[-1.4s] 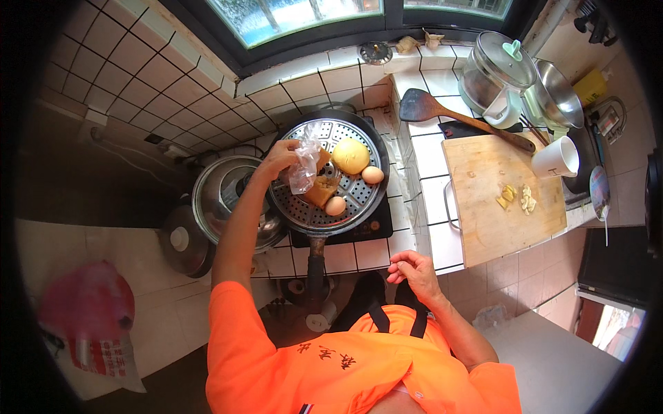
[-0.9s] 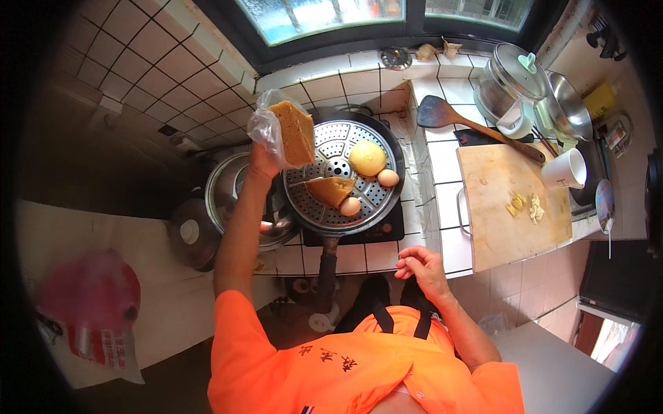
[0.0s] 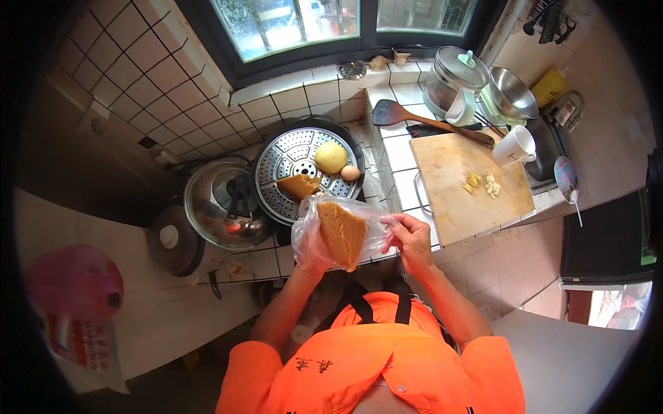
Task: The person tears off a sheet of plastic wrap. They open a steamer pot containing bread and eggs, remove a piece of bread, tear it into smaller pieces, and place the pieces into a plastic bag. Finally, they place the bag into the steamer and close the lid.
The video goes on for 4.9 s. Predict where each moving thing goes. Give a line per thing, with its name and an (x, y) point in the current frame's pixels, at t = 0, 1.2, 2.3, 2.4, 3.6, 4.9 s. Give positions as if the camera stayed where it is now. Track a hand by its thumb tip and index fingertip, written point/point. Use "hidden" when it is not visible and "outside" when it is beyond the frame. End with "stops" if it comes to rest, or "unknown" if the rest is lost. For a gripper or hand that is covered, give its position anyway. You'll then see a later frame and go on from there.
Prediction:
clear plastic bag: (337, 233) (456, 176) (458, 152) (458, 151) (477, 124) (451, 162)
brown cake wedge: (342, 234) (464, 176) (470, 154) (468, 154) (487, 138) (455, 171)
left hand: (317, 221)/(338, 208) (446, 177)/(438, 174) (422, 138)/(424, 137) (416, 138)/(418, 136) (444, 126)/(445, 122) (333, 179)/(334, 138)
right hand: (393, 221)/(383, 223) (476, 149)/(469, 151) (496, 134)/(489, 134) (495, 134)/(489, 134) (508, 105)/(502, 100) (481, 223)/(479, 215)

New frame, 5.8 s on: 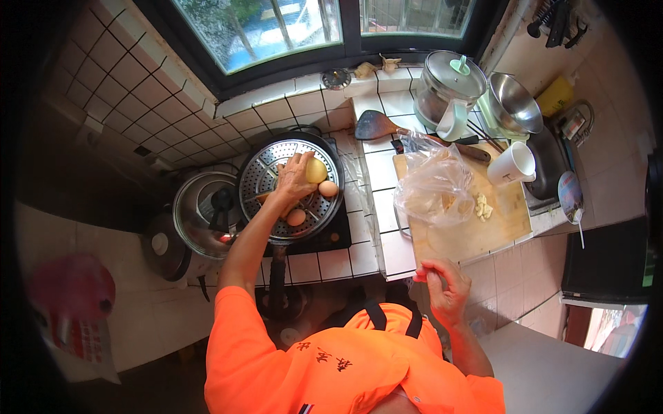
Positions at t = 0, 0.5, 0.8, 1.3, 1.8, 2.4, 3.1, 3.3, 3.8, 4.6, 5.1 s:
yellow steamed bun: (314, 171) (299, 159) (284, 159) (312, 212) (307, 210) (322, 213) (326, 222) (328, 223) (330, 222) (341, 204) (379, 212)
torn half of yellow bun: hidden hidden hidden hidden hidden hidden hidden hidden hidden (312, 214) (272, 175)
left hand: (315, 184)/(314, 154) (306, 168)/(294, 143) (267, 153)/(290, 144) (300, 193)/(329, 196) (299, 206)/(320, 191) (331, 238)/(320, 193) (335, 243)/(330, 203) (333, 242)/(331, 209) (329, 231)/(332, 210) (311, 229)/(310, 189) (272, 186)/(270, 160)
right hand: (432, 270)/(427, 264) (418, 264)/(411, 258) (378, 213)/(377, 191) (331, 209)/(322, 184) (336, 231)/(332, 178) (338, 236)/(343, 187) (342, 244)/(344, 198) (345, 241)/(345, 203) (352, 226)/(347, 204) (369, 210)/(353, 188) (405, 224)/(375, 193)

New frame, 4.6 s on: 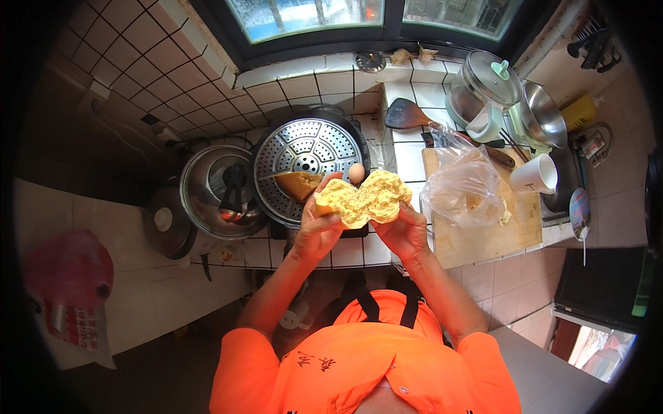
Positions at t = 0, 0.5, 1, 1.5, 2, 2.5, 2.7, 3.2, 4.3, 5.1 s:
clear plastic bag: (463, 184) (463, 184) (463, 184) (463, 184) (463, 184) (466, 177) (475, 180) (479, 181) (458, 191) (441, 192)
yellow steamed bun: (381, 197) (420, 210) (422, 239) (416, 244) (432, 248) (446, 220) (459, 205) (475, 180) (454, 198) (435, 197)
torn half of yellow bun: (340, 202) (296, 155) (311, 150) (308, 158) (297, 159) stops
left hand: (339, 219)/(338, 175) (295, 167)/(293, 139) (313, 161)/(312, 137) (307, 170)/(307, 143) (365, 166)/(367, 149) (437, 172)/(442, 165) (447, 173)/(452, 164) (457, 183)/(459, 173) (450, 219)/(461, 208) (443, 227)/(439, 232)
right hand: (401, 204)/(384, 178) (439, 223)/(408, 186) (441, 250)/(415, 217) (435, 256)/(411, 223) (450, 261)/(427, 223) (457, 235)/(453, 201) (472, 218)/(467, 191) (477, 196)/(480, 173) (464, 204)/(462, 190) (440, 208)/(443, 197)

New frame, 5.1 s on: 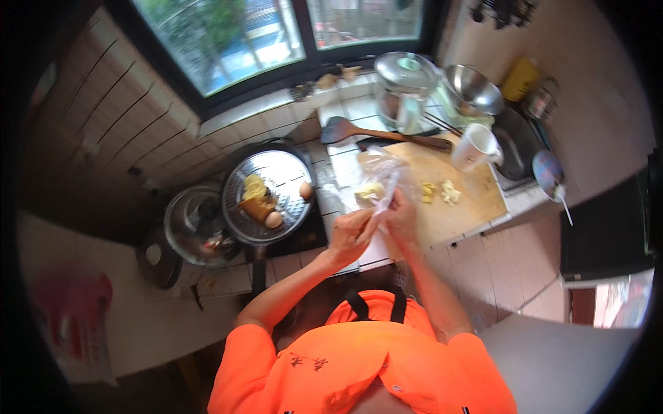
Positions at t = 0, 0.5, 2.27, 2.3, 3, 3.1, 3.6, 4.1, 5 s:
clear plastic bag: (375, 186) (377, 191) (420, 145) (418, 149) (422, 183) (423, 185) (425, 184) (420, 187) (420, 190)
yellow steamed bun: (370, 193) (375, 200) (399, 156) (393, 156) (411, 182) (414, 183) (414, 182) (410, 184) (408, 184)
steel pot lid with black knob: (201, 225) (201, 225) (201, 225) (201, 225) (201, 225) (201, 225) (201, 225) (163, 202) (269, 192)
left hand: (378, 215)/(377, 221) (379, 223)/(380, 219) (383, 165)/(389, 156) (389, 179)/(395, 171) (312, 223)/(312, 211) (256, 212)/(253, 203) (216, 216)/(203, 195) (181, 200)/(173, 174) (243, 189)/(236, 169)
right hand: (382, 202)/(383, 192) (401, 207)/(404, 195) (455, 108)/(446, 106) (457, 115)/(448, 113) (469, 165)/(461, 161) (467, 165)/(459, 162) (468, 172)/(461, 168) (457, 163)/(450, 161) (467, 177)/(461, 173)

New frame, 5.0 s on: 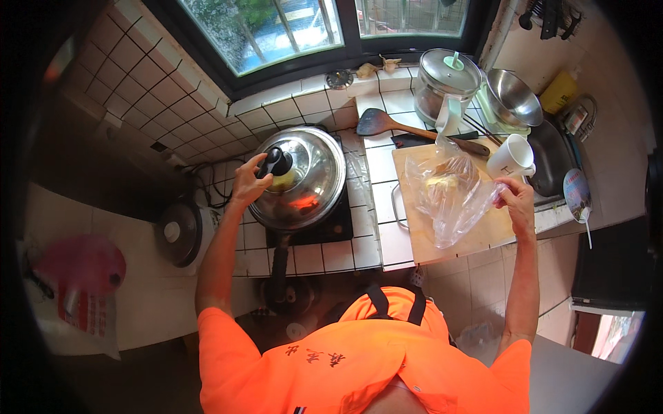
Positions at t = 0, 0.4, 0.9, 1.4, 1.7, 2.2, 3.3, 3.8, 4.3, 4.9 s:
clear plastic bag: (452, 195) (450, 192) (450, 193) (455, 189) (458, 173) (442, 157) (478, 292) (521, 297) (552, 287) (563, 259)
yellow steamed bun: (441, 186) (440, 185) (441, 184) (443, 183) (454, 179) (441, 186) hidden hidden hidden hidden
round printed hand fan: (577, 195) (577, 195) (577, 195) (577, 195) (577, 195) (577, 195) (577, 195) (577, 195) (564, 190) (613, 309)
left hand: (269, 175)/(264, 154) (268, 178)/(263, 156) (269, 179)/(264, 157) (415, 240)/(427, 196) (426, 185)/(431, 173) (403, 147)/(401, 146) (492, 277)/(491, 256) (523, 288)/(516, 291) (552, 278)/(549, 280) (569, 255)/(565, 263)
right hand: (501, 187)/(495, 183) (498, 189)/(491, 185) (498, 190)/(492, 186) (501, 179)/(493, 176) (493, 150)/(485, 149) (482, 121)/(475, 125) (499, 279)/(489, 278) (545, 281)/(541, 273) (576, 221)/(579, 221) (593, 310)/(588, 315)

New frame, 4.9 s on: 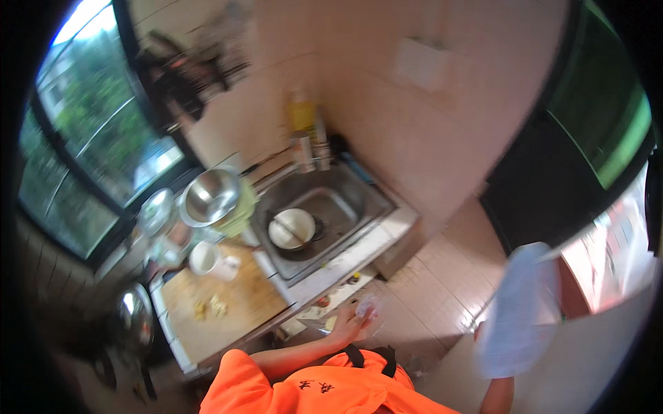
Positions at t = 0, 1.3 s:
clear plastic bag: (363, 314) (546, 249)
round printed hand fan: (520, 310) (584, 290)
left hand: (369, 307)/(373, 314) (549, 248)/(548, 251)
right hand: (482, 329)/(481, 334) (578, 294)/(570, 302)

